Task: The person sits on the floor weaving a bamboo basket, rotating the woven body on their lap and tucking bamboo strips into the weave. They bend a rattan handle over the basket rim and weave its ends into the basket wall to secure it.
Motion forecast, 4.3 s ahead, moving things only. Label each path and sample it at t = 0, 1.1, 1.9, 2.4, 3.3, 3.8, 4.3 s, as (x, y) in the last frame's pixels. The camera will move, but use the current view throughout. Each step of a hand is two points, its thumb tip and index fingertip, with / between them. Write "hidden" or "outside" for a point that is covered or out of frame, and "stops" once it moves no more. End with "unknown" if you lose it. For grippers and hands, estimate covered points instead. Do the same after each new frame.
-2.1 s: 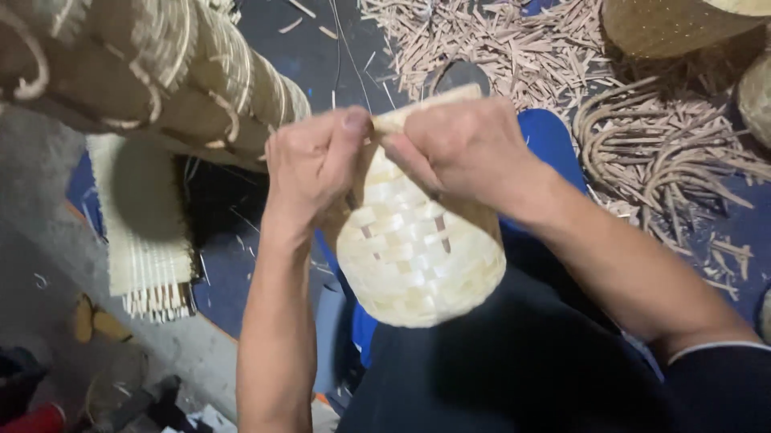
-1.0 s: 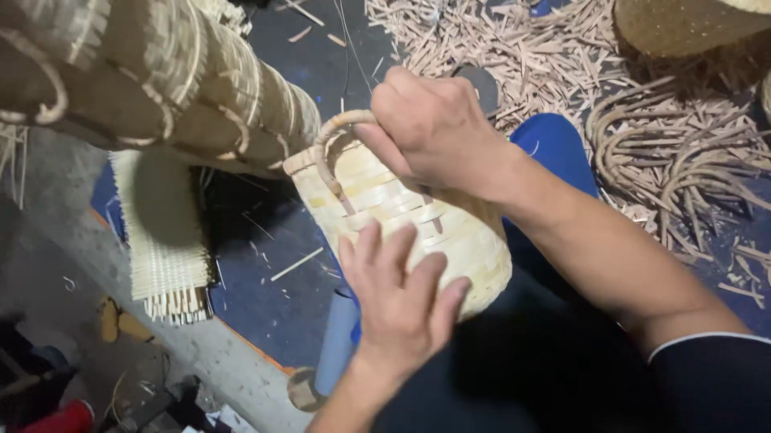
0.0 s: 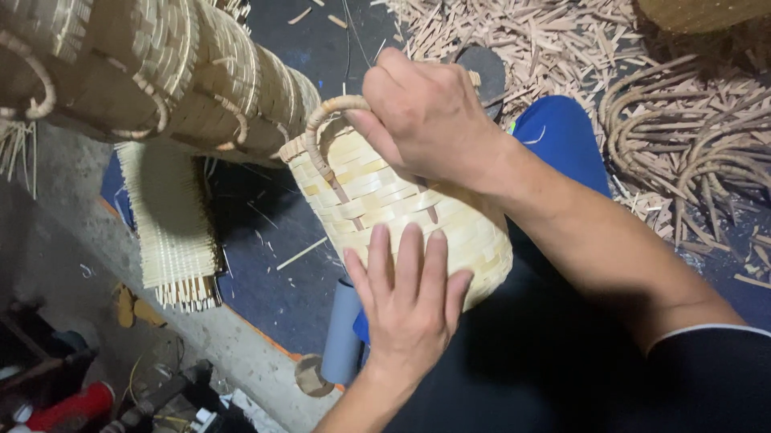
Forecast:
woven bamboo basket with rattan handles: (400, 198) (402, 196) (412, 196) (412, 196) (417, 193) stops
left hand: (463, 273)/(436, 239) (459, 265)/(436, 234) (452, 243)/(431, 229) (458, 240)/(431, 221) (462, 238)/(439, 216) stops
right hand: (351, 121)/(383, 106) (362, 122)/(391, 107) (357, 117)/(398, 104) (368, 116)/(398, 104) stops

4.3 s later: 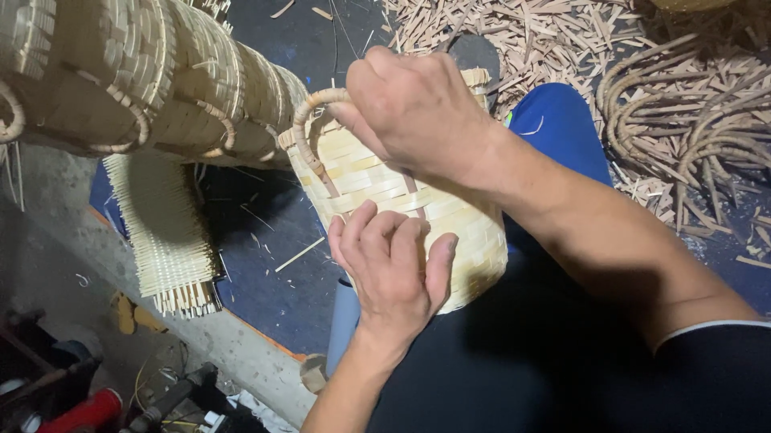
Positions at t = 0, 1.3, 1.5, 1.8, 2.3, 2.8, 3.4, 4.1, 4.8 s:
woven bamboo basket with rattan handles: (400, 195) (393, 187) (393, 186) (393, 201) (374, 222) (389, 196) (469, 194) (463, 175) (473, 171)
left hand: (450, 239)/(422, 219) (457, 270)/(433, 230) (458, 270)/(419, 235) (320, 168)/(274, 126) (311, 166)/(300, 144) (255, 208)/(270, 203) (346, 260)/(319, 208) (359, 211)/(349, 188) (368, 186)/(356, 176)
right hand: (335, 115)/(372, 96) (376, 119)/(389, 108) (378, 124)/(389, 111) (387, 108)/(396, 97) (367, 90)/(351, 95) (367, 68)/(338, 9) (441, 142)/(402, 89) (477, 117)/(449, 70) (475, 77)/(457, 70)

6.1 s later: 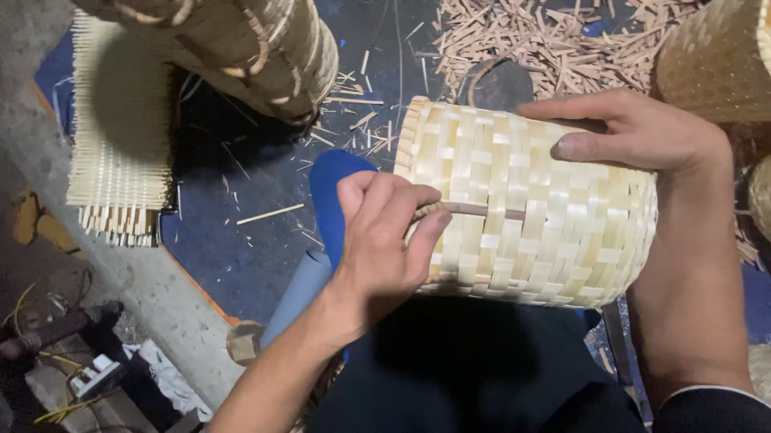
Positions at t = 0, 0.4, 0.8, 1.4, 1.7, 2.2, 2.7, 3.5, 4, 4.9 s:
woven bamboo basket with rattan handles: (524, 204) (521, 210) (521, 211) (492, 171) (404, 229) (411, 209) (412, 206) (424, 195) (431, 194) (441, 188)
left hand: (443, 215)/(438, 197) (446, 217)/(447, 207) (451, 218)/(451, 206) (398, 215)/(376, 164) (373, 175)/(363, 107) (366, 164)/(369, 88) (373, 172)/(381, 88) (360, 144)/(360, 73) (382, 143)/(381, 72) (406, 135)/(418, 62)
right hand: (554, 152)/(530, 114) (543, 163)/(517, 127) (538, 168)/(512, 129) (547, 112)/(524, 77) (483, 146)/(453, 80) (457, 103)/(428, 80) (450, 107)/(426, 78) (479, 125)/(450, 68) (495, 171)/(482, 71) (525, 165)/(521, 77)

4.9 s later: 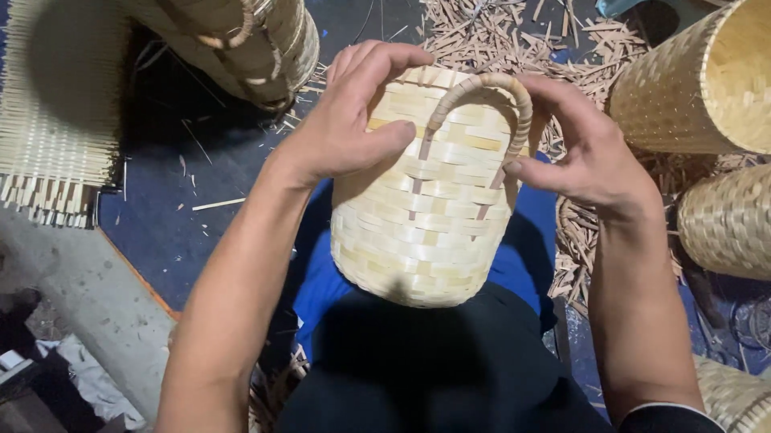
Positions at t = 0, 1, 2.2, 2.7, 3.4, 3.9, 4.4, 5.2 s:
woven bamboo basket with rattan handles: (431, 186) (428, 191) (436, 193) (438, 191) (436, 191) (433, 193) (442, 189) (461, 177)
left hand: (402, 131)/(421, 59) (452, 168)/(446, 69) (487, 122)/(497, 77) (503, 115)/(494, 90) (504, 112)/(512, 92) (493, 114)/(490, 92) (495, 119)/(492, 109) (458, 229)/(447, 180)
right hand: (512, 171)/(514, 87) (476, 106)/(474, 91) (515, 91)/(511, 84) (532, 90)/(527, 92) (554, 85)/(543, 94) (568, 90)/(556, 93) (543, 83)/(536, 75) (515, 119)/(502, 105)

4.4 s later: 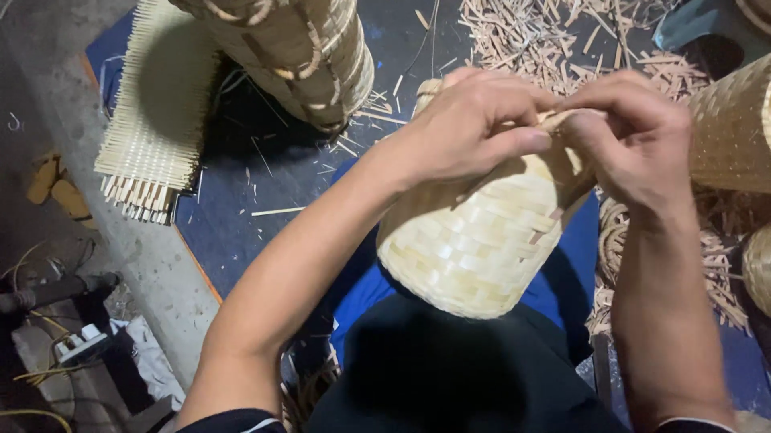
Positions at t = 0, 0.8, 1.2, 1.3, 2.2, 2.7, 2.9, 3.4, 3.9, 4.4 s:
woven bamboo basket with rattan handles: (479, 204) (499, 193) (507, 198) (508, 200) (518, 211) (524, 215) stops
left hand: (535, 139)/(532, 129) (494, 243)/(485, 196) (498, 239)/(483, 195) (498, 240)/(482, 195) (506, 250)/(496, 206) (509, 256)/(501, 212) (511, 256)/(505, 213) (513, 257)/(511, 212) (511, 254)/(507, 208) (518, 256)/(515, 211)
right hand: (586, 105)/(579, 97) (556, 139)/(544, 126) (550, 136)/(549, 125) (553, 136)/(552, 128) (550, 164)/(549, 152) (550, 183)/(580, 179) (548, 191)/(582, 184) (555, 197)/(580, 191) (557, 191)/(576, 187) (555, 195)/(598, 198)

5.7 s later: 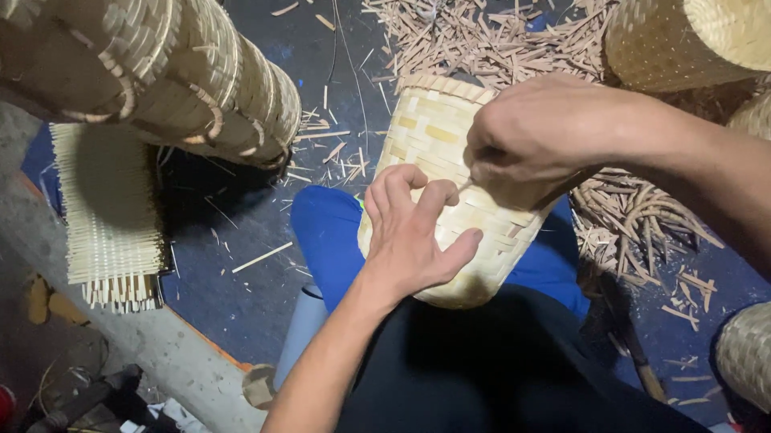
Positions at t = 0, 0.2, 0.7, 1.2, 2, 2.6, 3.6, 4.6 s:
woven bamboo basket with rattan handles: (461, 192) (462, 192) (456, 189) (447, 190) (432, 191) (429, 192) (426, 193) (427, 241)
left hand: (477, 237)/(454, 196) (478, 239)/(455, 197) (478, 239)/(455, 193) (462, 237)/(435, 196) (444, 255)/(404, 204) (441, 260)/(408, 239) (448, 253)/(411, 231) (404, 202)/(382, 152)
right hand: (475, 172)/(479, 161) (479, 176)/(482, 167) (480, 181)/(492, 171) (488, 157)/(477, 139) (469, 131)/(459, 112) (454, 130)/(444, 127) (438, 148)/(434, 142) (455, 140)/(431, 133)

